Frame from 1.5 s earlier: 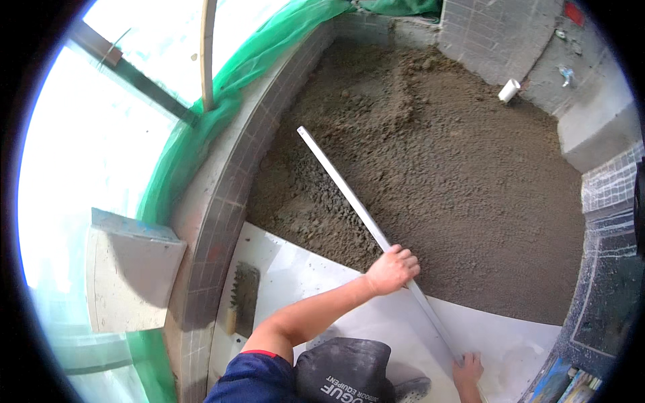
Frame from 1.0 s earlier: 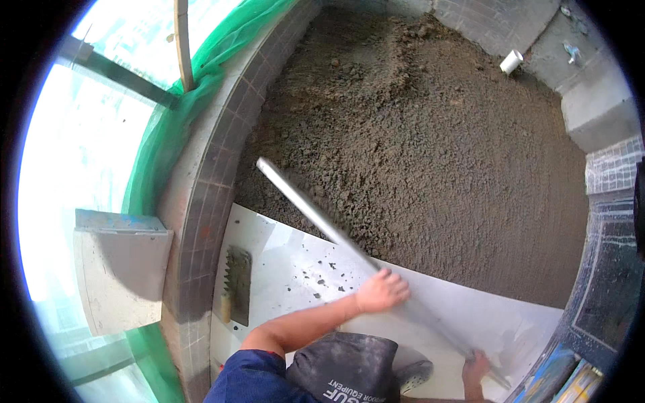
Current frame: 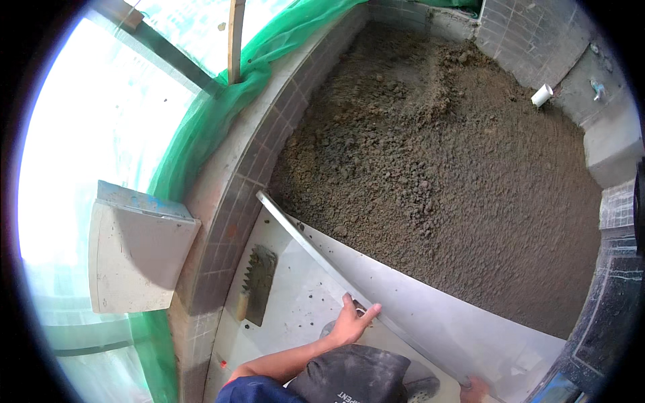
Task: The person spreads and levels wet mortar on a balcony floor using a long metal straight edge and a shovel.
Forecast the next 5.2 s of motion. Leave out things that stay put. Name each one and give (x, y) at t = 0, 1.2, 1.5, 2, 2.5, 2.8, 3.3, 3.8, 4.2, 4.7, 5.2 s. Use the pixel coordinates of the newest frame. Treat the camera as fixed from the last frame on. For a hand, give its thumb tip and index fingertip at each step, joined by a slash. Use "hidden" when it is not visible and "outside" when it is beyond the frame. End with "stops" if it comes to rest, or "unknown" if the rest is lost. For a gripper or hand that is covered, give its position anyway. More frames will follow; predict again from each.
long metal straight edge: (355, 296) (444, 241) (401, 241) (378, 267) (371, 282) (364, 306) (369, 297) (393, 257) (428, 199) (427, 254) (484, 219)
left hand: (376, 303)/(357, 297) (459, 270)/(428, 244) (413, 243)/(388, 226) (384, 265)/(362, 255) (377, 281)/(360, 273) (380, 309)/(366, 302) (382, 289)/(370, 287) (407, 246)/(377, 227) (424, 173)/(396, 153) (451, 267)/(428, 250) (497, 215)/(476, 182)
right hand: (463, 382)/(467, 376) (465, 388)/(472, 379) (455, 376)/(460, 364) (457, 377)/(460, 364) (467, 376)/(469, 365) (474, 385)/(476, 373) (472, 379)/(474, 369) (465, 376)/(466, 369) (453, 345)/(465, 340) (464, 396)/(469, 389) (467, 371)/(475, 367)

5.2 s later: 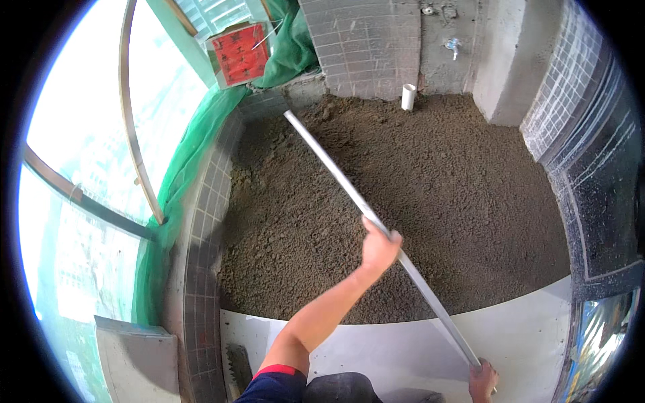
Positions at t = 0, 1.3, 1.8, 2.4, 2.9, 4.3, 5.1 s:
long metal straight edge: (393, 244) (335, 311) (327, 244) (360, 247) (376, 261) (424, 252) (385, 243)
left hand: (396, 236)/(364, 221) (354, 315)/(343, 311) (324, 227)/(314, 219) (354, 246)/(346, 238) (396, 270)/(389, 262) (442, 267)/(434, 255) (399, 252)/(393, 245)
right hand: (472, 369)/(480, 361) (476, 387)/(480, 379) (432, 354)/(437, 342) (455, 369)/(460, 365) (470, 390)/(475, 381) (474, 392)/(482, 383) (460, 378)/(465, 368)

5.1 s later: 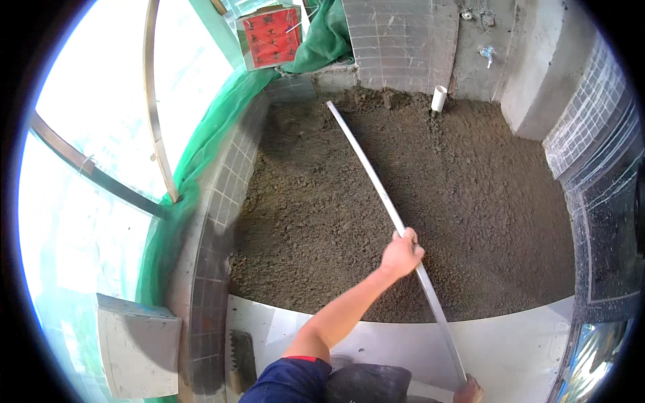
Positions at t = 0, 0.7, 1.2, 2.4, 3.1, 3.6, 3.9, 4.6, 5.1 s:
long metal straight edge: (407, 242) (356, 287) (382, 216) (362, 251) (344, 326) (350, 315) (353, 279) (367, 256) (388, 235)
left hand: (420, 253)/(415, 245) (383, 305)/(373, 299) (383, 208)/(377, 204) (373, 247)/(364, 245) (403, 379)/(401, 363) (388, 334)/(377, 328) (372, 282)/(363, 278) (381, 246)/(372, 242) (397, 234)/(391, 229)
right hand: (460, 384)/(466, 375) (470, 394)/(472, 386) (470, 342)/(473, 331) (472, 362)/(475, 351) (501, 401)/(500, 396) (485, 397)/(484, 391) (464, 387)/(464, 379) (436, 382)/(444, 374) (462, 366)/(468, 356)

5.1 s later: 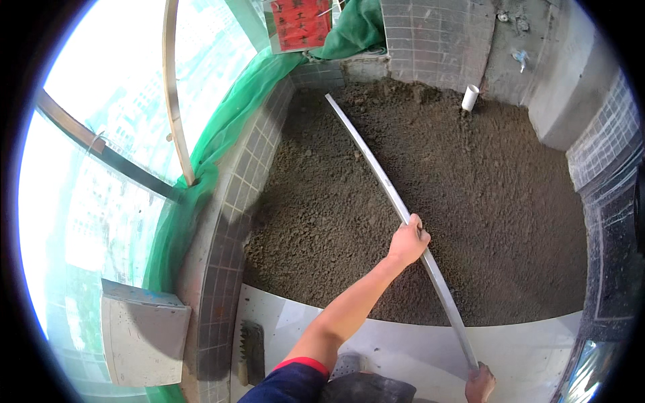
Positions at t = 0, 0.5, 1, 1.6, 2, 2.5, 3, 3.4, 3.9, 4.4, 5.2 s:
long metal straight edge: (415, 234) (386, 230) (380, 267) (373, 319) (367, 332) (366, 324) (390, 270) (464, 258) (531, 289) (517, 269) (384, 291)
left hand: (425, 233)/(419, 227) (388, 214)/(380, 210) (402, 277)/(390, 274) (419, 365)/(415, 346) (413, 391)/(422, 365) (414, 357)/(410, 347) (409, 277)/(399, 277) (483, 274)/(474, 269) (534, 322)/(533, 310) (527, 294)/(522, 283) (420, 328)/(411, 315)
right hand: (473, 372)/(480, 363) (461, 359)/(467, 345) (483, 381)/(485, 373) (515, 397)/(513, 388) (520, 397)/(519, 389) (512, 394)/(511, 390) (466, 399)/(471, 393) outside outside outside (505, 394)/(505, 387)

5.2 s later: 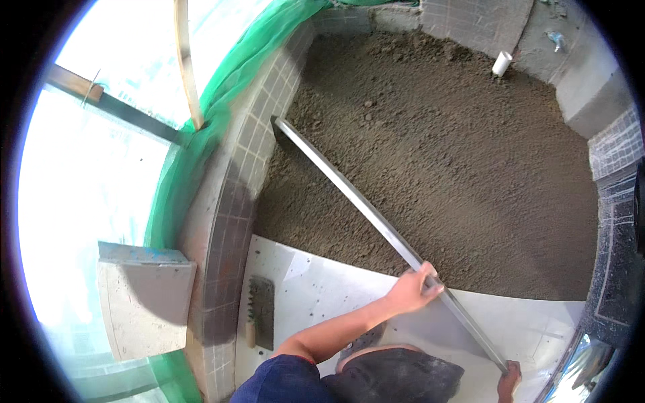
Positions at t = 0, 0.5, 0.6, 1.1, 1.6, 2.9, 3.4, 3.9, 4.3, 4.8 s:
long metal straight edge: (401, 248) (378, 307) (384, 316) (438, 273) (579, 242) (526, 391) outside outside outside outside
left hand: (441, 290)/(432, 275) (427, 362)/(438, 333) (413, 356)/(424, 330) (360, 285)/(355, 256) (373, 272)/(370, 242) (432, 303)/(452, 287) (507, 273)/(527, 256) (519, 338)/(536, 330) (525, 327)/(542, 317) (514, 309)/(530, 302)
right hand: (508, 371)/(508, 363) (496, 385)/(502, 374) (474, 368)/(481, 352) (493, 340)/(501, 328) (534, 370)/(536, 372) outside outside outside outside outside

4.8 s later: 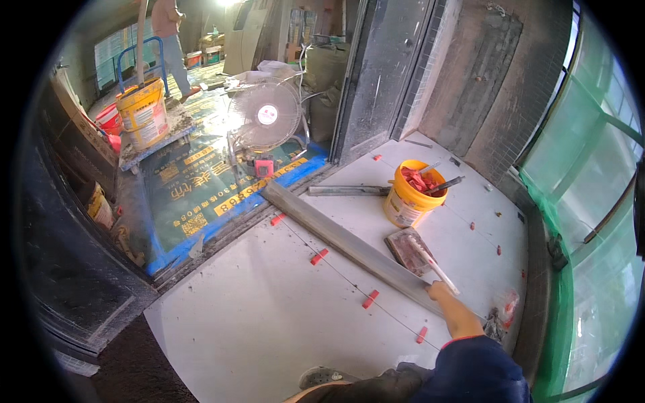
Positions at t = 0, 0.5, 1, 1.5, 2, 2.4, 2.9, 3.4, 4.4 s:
long metal straight edge: (369, 258) (341, 231) stops
left hand: outside outside outside (242, 343)/(224, 326) (186, 298)/(167, 289) (159, 322)/(141, 314) (184, 307)/(162, 303) (218, 350)/(198, 337) (150, 286)/(146, 282)
right hand: (415, 288)/(423, 287) (399, 361)/(392, 361) (374, 359)/(367, 358) (342, 344)/(338, 345) (241, 262)/(241, 246) stops

